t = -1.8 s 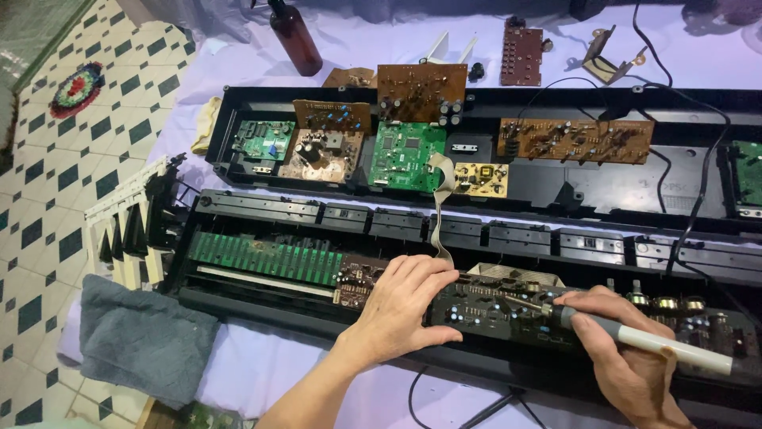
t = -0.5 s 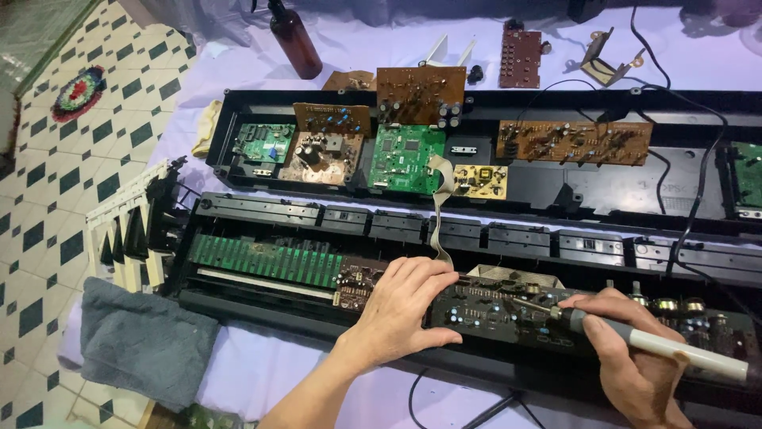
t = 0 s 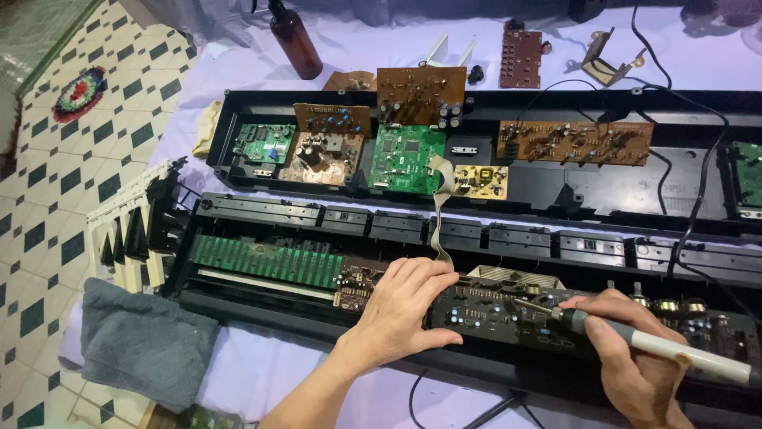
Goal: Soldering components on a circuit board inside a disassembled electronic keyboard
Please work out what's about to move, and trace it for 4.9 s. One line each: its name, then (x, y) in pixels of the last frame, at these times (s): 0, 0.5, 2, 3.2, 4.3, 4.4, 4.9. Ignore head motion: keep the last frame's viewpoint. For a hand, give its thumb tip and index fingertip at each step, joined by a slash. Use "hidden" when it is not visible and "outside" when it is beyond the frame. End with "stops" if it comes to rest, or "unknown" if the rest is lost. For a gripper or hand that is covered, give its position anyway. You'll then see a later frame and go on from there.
white and gray soldering iron: (626, 336) (628, 341) (625, 359) (616, 345) stops
right hand: (592, 315)/(579, 306) (594, 319)/(582, 312) (587, 330)/(579, 322) (574, 325)/(571, 313) stops

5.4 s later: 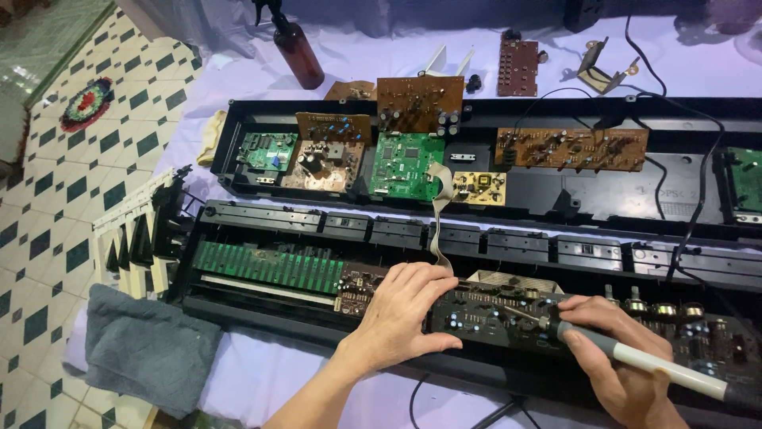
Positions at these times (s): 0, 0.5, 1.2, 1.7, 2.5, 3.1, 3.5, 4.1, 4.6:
white and gray soldering iron: (614, 349) (615, 350) (615, 348) (615, 349) (620, 353) (621, 351) (621, 350) (614, 351) (598, 347)
right hand: (569, 329)/(567, 321) (569, 330)/(565, 320) (570, 327)/(569, 319) (570, 327)/(568, 319) (575, 327)/(571, 321) (578, 328)/(572, 321) (577, 327)/(571, 320) (569, 332)/(566, 319) (551, 336)/(549, 315)

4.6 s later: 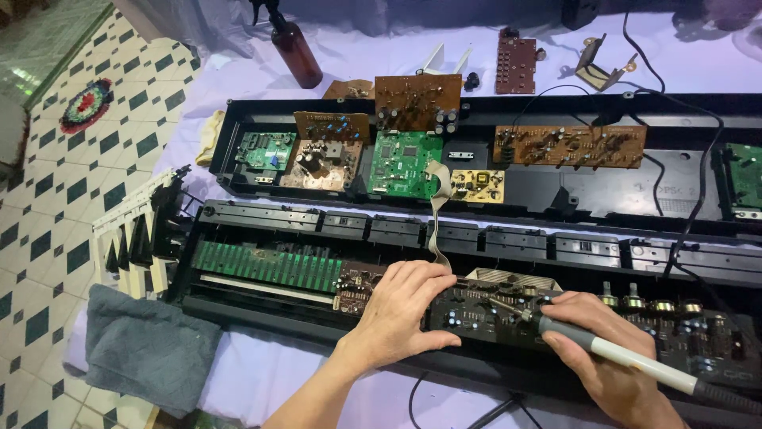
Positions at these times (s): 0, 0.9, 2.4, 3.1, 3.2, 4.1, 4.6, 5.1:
white and gray soldering iron: (595, 344) (599, 336) (605, 335) (604, 334) (605, 333) (601, 341) stops
right hand: (548, 334)/(546, 313) (555, 328)/(550, 314) (561, 323)/(555, 310) (561, 323)/(554, 311) (561, 320)/(556, 311) (554, 328)/(554, 317) stops

